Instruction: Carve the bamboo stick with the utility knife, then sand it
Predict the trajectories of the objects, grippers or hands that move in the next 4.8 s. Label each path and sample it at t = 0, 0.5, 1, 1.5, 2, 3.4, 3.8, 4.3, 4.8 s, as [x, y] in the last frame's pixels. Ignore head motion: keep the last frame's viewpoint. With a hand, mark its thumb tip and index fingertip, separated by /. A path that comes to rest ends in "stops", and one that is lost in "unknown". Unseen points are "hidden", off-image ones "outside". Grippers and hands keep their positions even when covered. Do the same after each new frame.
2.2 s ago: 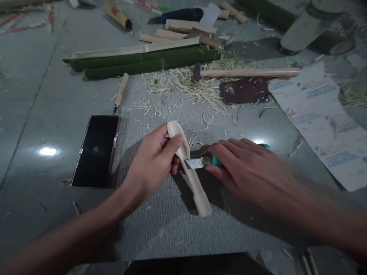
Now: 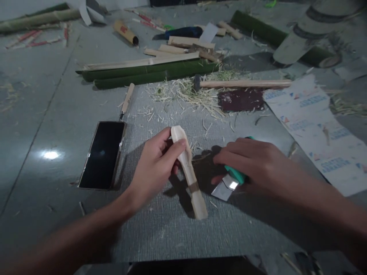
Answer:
pale carved bamboo stick: [189, 173] [189, 175] [189, 176] [191, 162] [192, 157] [199, 157] [198, 158] [197, 158] [192, 157]
green and black utility knife: [235, 198] [241, 200] [240, 197] [246, 186] [271, 175] [234, 167] [226, 170] [226, 169] [220, 169]
left hand: [188, 139]/[185, 151] [188, 137]/[184, 149] [186, 140]/[183, 149] [177, 135]/[171, 140] [202, 167]/[201, 148] [206, 171]/[205, 151] [224, 179]/[206, 159] [218, 167]/[208, 159] [213, 163]/[199, 161]

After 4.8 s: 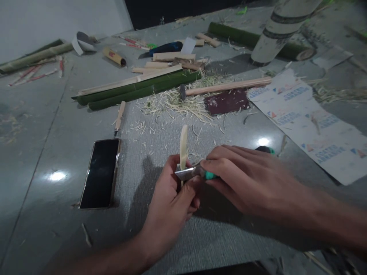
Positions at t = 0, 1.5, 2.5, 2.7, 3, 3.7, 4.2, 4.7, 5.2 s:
pale carved bamboo stick: [183, 165] [182, 163] [188, 174] [181, 168] [182, 163] [181, 169] [185, 164] [182, 168] [185, 165]
green and black utility knife: [210, 174] [207, 172] [224, 153] [219, 160] [211, 172] [221, 154] [209, 175] [221, 156] [209, 178]
left hand: [202, 169]/[191, 168] [195, 168]/[198, 166] [199, 172]/[200, 200] [198, 171]/[198, 187] [203, 177]/[198, 181] [195, 169]/[198, 189] [200, 172]/[208, 180] [194, 171]/[198, 186] [199, 173]/[209, 172]
right hand: [212, 173]/[208, 177] [212, 171]/[204, 170] [220, 158]/[215, 149] [217, 161]/[212, 157] [211, 174]/[208, 174] [220, 157]/[213, 154] [210, 174]/[206, 175] [217, 159]/[213, 155] [209, 177]/[204, 176]

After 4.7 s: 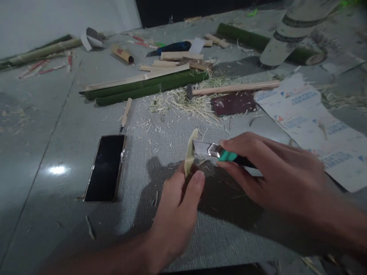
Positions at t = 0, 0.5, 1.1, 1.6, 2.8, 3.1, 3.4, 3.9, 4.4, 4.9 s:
pale carved bamboo stick: [188, 167] [191, 164] [189, 167] [188, 165] [204, 169] [202, 169] [206, 172] stops
green and black utility knife: [228, 156] [215, 177] [245, 138] [237, 143] [234, 163] [236, 166] [233, 167] [228, 164] stops
left hand: [201, 169]/[203, 186] [205, 172]/[215, 172] [197, 170]/[201, 186] [193, 164]/[207, 171] [210, 175]/[209, 148] [207, 170]/[214, 154] [206, 171]/[219, 179] [202, 172]/[213, 191] [203, 172]/[210, 185] [202, 171]/[204, 187]
right hand: [225, 159]/[221, 155] [215, 176]/[209, 175] [233, 145]/[235, 136] [230, 150]/[226, 140] [224, 172]/[230, 174] [224, 172]/[223, 173] [224, 175]/[223, 176] [220, 173]/[236, 178] [220, 173]/[234, 180] [220, 172]/[231, 177]

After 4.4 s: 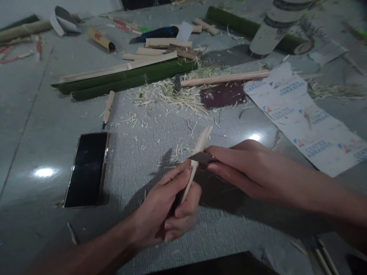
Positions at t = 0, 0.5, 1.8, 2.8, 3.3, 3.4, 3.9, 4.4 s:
green and black utility knife: [214, 159] [214, 160] [211, 160] [212, 161] [214, 163] [215, 164] [213, 165] [207, 167]
left hand: [191, 168]/[197, 182] [190, 167]/[191, 185] [188, 164]/[174, 203] [189, 166]/[175, 203] [190, 167]/[171, 201] [190, 168]/[174, 201] stops
right hand: [208, 169]/[222, 175] [208, 168]/[220, 172] [208, 168]/[216, 171] [211, 170]/[225, 175] [212, 172]/[230, 177] [213, 173]/[230, 178] [211, 174]/[229, 179] [204, 174]/[213, 179]

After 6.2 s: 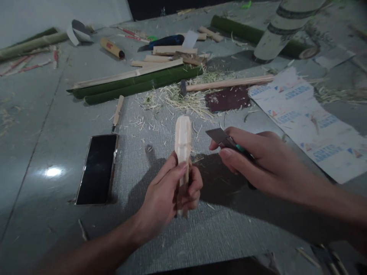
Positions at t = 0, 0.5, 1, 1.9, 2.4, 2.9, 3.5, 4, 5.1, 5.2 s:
pale carved bamboo stick: [183, 163] [193, 169] [195, 170] [199, 173] [193, 170] [194, 173] [197, 175] [193, 170] [189, 168] [189, 167]
green and black utility knife: [236, 147] [222, 163] [215, 166] [213, 170] [217, 164] [212, 168] [213, 172] [232, 160] [232, 150] [230, 153]
left hand: [189, 160]/[192, 167] [192, 162]/[194, 197] [195, 164]/[200, 178] [198, 166]/[194, 204] [193, 165]/[199, 180] [194, 166]/[200, 184] [200, 167]/[204, 178] [197, 168]/[197, 173] [188, 161]/[195, 169] [188, 162]/[194, 169]
right hand: [219, 150]/[225, 160] [212, 172]/[219, 178] [210, 172]/[219, 179] [207, 179]/[208, 183] [209, 172]/[225, 181] [207, 176]/[221, 182] [208, 180]/[214, 185] [216, 163]/[232, 181] [219, 153]/[232, 168] [218, 157]/[231, 172]

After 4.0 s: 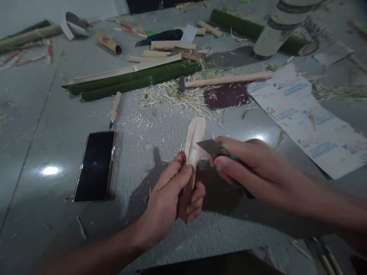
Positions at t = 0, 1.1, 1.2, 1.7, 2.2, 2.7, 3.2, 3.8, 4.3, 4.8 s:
green and black utility knife: [229, 156] [230, 146] [228, 149] [218, 156] [216, 158] [216, 161] [215, 165] [219, 165] [213, 166] [213, 165]
left hand: [195, 164]/[195, 170] [185, 157]/[193, 166] [186, 158]/[191, 165] [188, 159]/[195, 169] [189, 161]/[195, 176] [191, 162]/[198, 176] [192, 164]/[197, 178] [181, 159]/[193, 165] [185, 158]/[196, 164] [180, 158]/[188, 176]
right hand: [214, 159]/[229, 177] [217, 150]/[230, 164] [216, 153]/[229, 168] [212, 163]/[227, 173] [211, 165]/[222, 172] [210, 168]/[225, 177] [206, 172]/[221, 188] [211, 173]/[211, 169] [203, 170]/[206, 167] [205, 169]/[206, 164]

